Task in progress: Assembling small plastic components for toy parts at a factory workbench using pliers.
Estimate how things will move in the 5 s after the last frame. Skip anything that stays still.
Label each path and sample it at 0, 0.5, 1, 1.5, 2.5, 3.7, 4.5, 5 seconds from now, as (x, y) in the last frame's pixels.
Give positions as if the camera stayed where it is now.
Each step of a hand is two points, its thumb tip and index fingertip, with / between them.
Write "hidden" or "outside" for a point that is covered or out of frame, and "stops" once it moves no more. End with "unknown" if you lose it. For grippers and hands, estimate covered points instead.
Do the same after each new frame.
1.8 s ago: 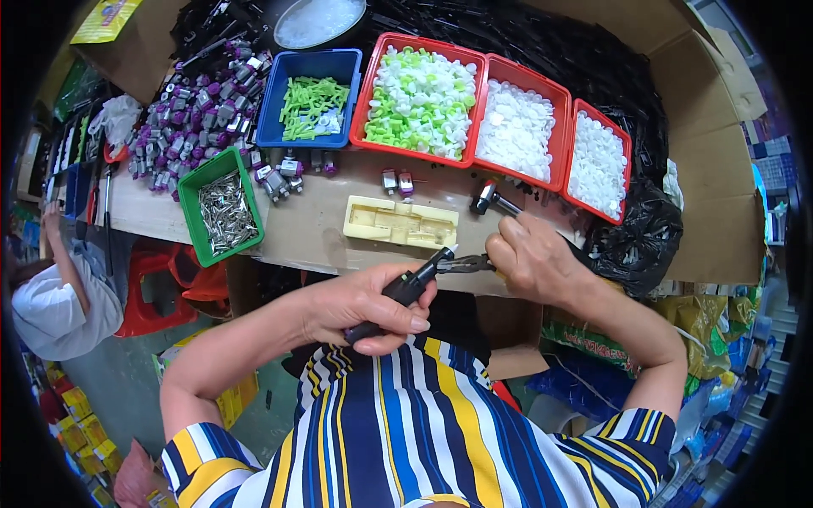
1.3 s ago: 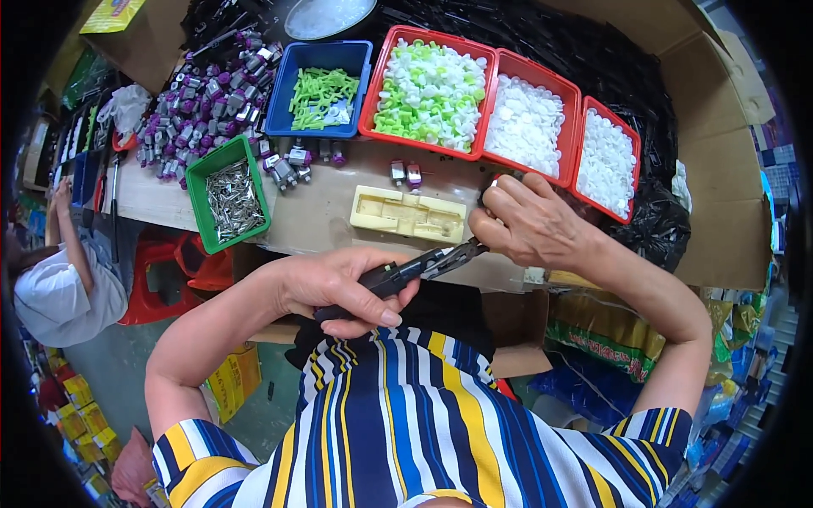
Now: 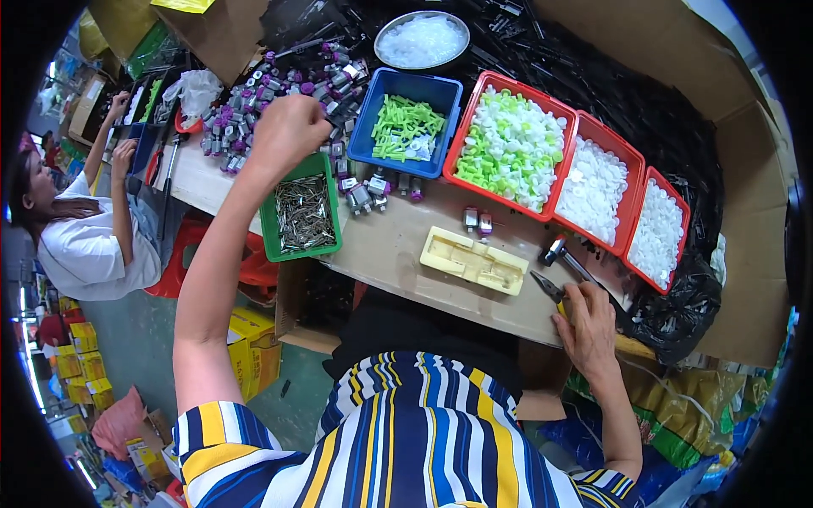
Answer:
black plastic housing half: hidden (452, 268) (467, 255) (462, 252) (477, 260) stops
small motor with purple cap: (485, 224) (485, 224) (485, 224) (484, 218) (479, 246) (429, 258) (462, 251) (442, 244)
left hand: (318, 126)/(312, 124) (421, 244)/(417, 245) (445, 239)/(448, 226) (441, 235)/(445, 220) (466, 244)/(476, 229) (424, 263)/(433, 247) (427, 270)/(427, 245) (434, 270)/(440, 249)
right hand: (561, 319)/(571, 287) (495, 295)/(493, 280) (501, 281)/(498, 271) (481, 230)/(488, 216) (469, 254)/(485, 228) (452, 271)/(455, 250) (466, 264)/(475, 244) (447, 264)/(453, 244)

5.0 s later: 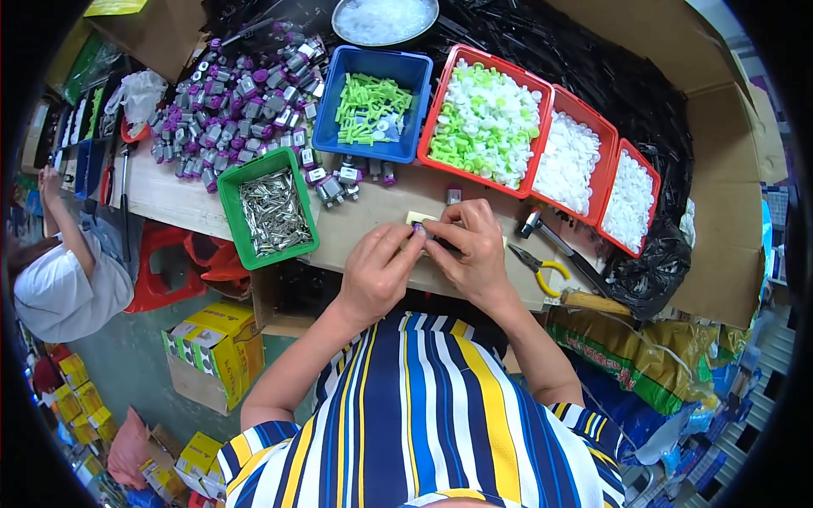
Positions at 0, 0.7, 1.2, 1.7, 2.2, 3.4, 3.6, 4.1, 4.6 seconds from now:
small white plastic gear: hidden hidden (480, 148) (443, 208) (445, 219) (437, 261) (437, 261) (441, 238) (440, 236)
thin metal axle pin: hidden hidden hidden (426, 239) (436, 232) (435, 264) (436, 265) (439, 242) hidden
left hand: (412, 253)/(417, 232) (337, 234)/(339, 217) (277, 205)/(274, 202) (422, 243)/(425, 235) (429, 239)/(428, 226) (435, 274)/(440, 250) (438, 273)/(440, 250) (430, 263)/(435, 238) (433, 266)/(442, 243)
right hand: (425, 245)/(430, 226) (490, 155)/(477, 144) (482, 152)/(486, 146) (449, 210)/(451, 203) (451, 220)/(457, 215) (444, 265)/(447, 255) (446, 264)/(448, 256) (452, 241)/(455, 234) (453, 241)/(455, 233)

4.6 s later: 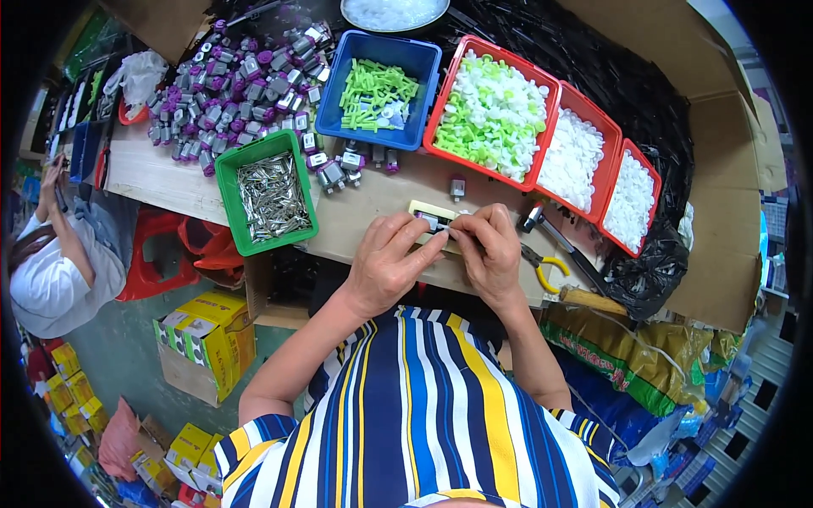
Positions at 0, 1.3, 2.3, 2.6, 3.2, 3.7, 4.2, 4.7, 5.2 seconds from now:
left hand: (433, 258)/(444, 234) (430, 257)/(441, 235) (433, 253)/(441, 234) (429, 250)/(441, 232) (418, 250)/(433, 235) (419, 253)/(437, 233) (421, 247)/(437, 231) (268, 195)/(263, 187) (253, 182)/(250, 178)
right hand: (454, 233)/(458, 225) (452, 231)/(456, 223) (456, 232)/(459, 225) (455, 229)/(456, 219) (451, 229)/(458, 222) (451, 231)/(455, 224) (506, 205)/(507, 197) (562, 166)/(564, 157) (565, 173)/(567, 164)

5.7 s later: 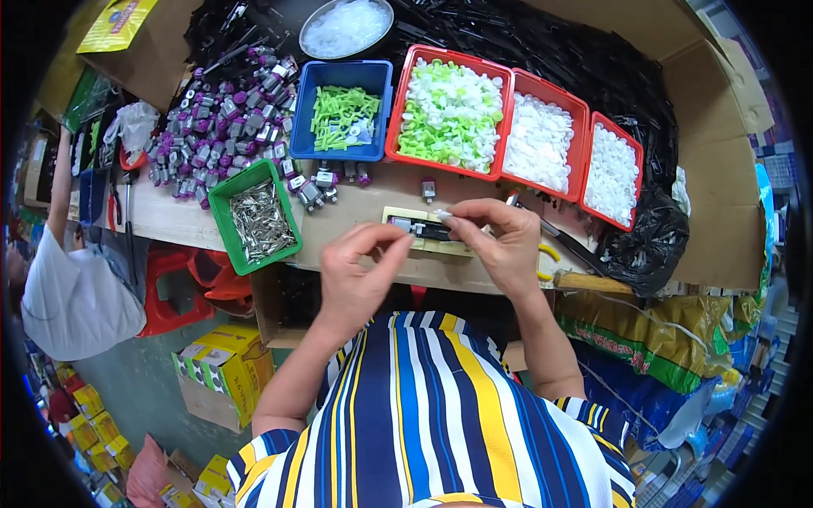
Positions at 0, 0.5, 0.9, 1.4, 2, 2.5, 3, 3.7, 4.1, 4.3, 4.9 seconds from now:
flat white plastic gear: (443, 216) (440, 230) (439, 229) (433, 243) (429, 241) (428, 230) stops
thin metal axle pin: (414, 234) (436, 239) (434, 237) (434, 247) hidden hidden hidden hidden hidden hidden hidden
left hand: (405, 242)/(401, 239) (431, 247)/(428, 246) (426, 246)/(425, 244) (427, 251)/(429, 224) (429, 252)/(429, 224) (413, 252)/(417, 225) (413, 260)/(423, 241) (406, 258)/(420, 238) (400, 254)/(416, 238) (397, 256)/(417, 241) (266, 222)/(260, 212)
right hand: (452, 220)/(449, 211) (450, 239)/(449, 227) (450, 239)/(451, 229) (444, 251)/(444, 242) (441, 248)/(441, 239) (443, 239)/(443, 230) (438, 241)/(437, 231) (436, 243)/(436, 234) (547, 217)/(548, 204) (595, 194)/(600, 189) (593, 185)/(598, 187)

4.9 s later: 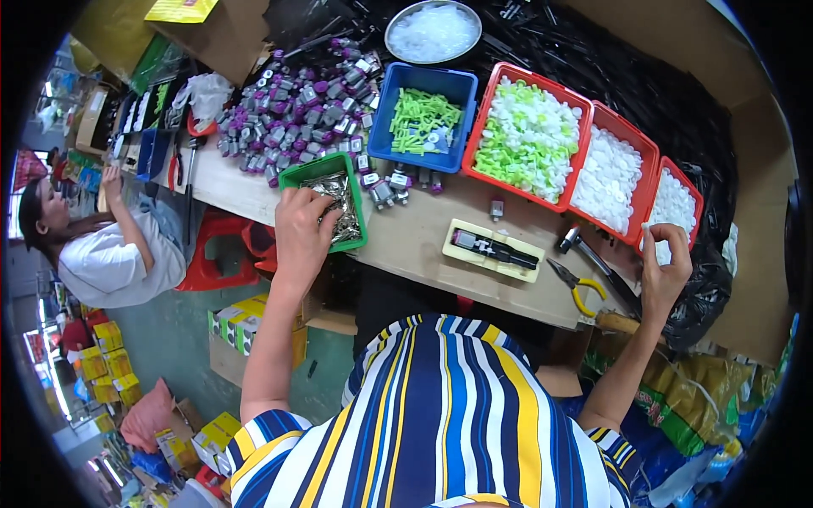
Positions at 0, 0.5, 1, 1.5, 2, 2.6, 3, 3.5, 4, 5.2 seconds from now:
small white plastic gear: (645, 226) (569, 233) (534, 243) (488, 260) (489, 263) (488, 271) (485, 273) (492, 250) stops
thin metal axle pin: hidden hidden (327, 199) (477, 266) (483, 269) (480, 277) (480, 276) hidden hidden hidden
left hand: (333, 210)/(329, 200) (339, 202)/(336, 196) (325, 198)/(323, 194) (469, 275)/(473, 270) (470, 279)/(480, 274) (469, 284)/(472, 264) (477, 289)/(485, 259) (467, 275)/(476, 253) (483, 280)/(491, 257) (480, 277)/(487, 257)
right hand: (651, 231)/(656, 235) (577, 240)/(581, 236) (535, 249)/(538, 244) (487, 267)/(491, 262) (484, 269)/(488, 263) (491, 280)/(496, 273) (489, 286)/(492, 276) (498, 257)/(503, 250) (506, 258)/(507, 249) (506, 259)/(507, 250)

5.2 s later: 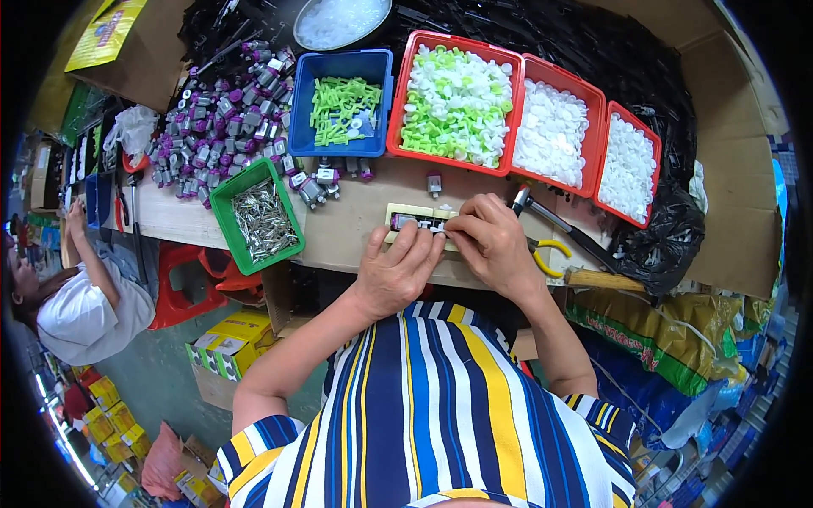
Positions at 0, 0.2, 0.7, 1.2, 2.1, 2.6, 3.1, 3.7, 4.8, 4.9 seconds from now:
green plastic lever: hidden hidden hidden hidden hidden hidden hidden (344, 111) (379, 115) (388, 134)
left hand: (432, 257)/(435, 236) (433, 255)/(438, 237) (426, 251)/(433, 236) (421, 253)/(432, 236) (407, 247)/(416, 224) (346, 123)/(341, 111) (346, 114)/(337, 107) (339, 103)/(333, 100) (357, 118)/(360, 114) (375, 139)/(379, 133)
right hand: (455, 235)/(454, 225) (461, 234)/(458, 225) (603, 232)/(601, 218) (587, 227)/(584, 208) (573, 220)/(579, 212) (584, 224)/(586, 218) (592, 223)/(597, 214) (581, 220)/(586, 211) (484, 176)/(489, 156) (475, 178)/(482, 157)

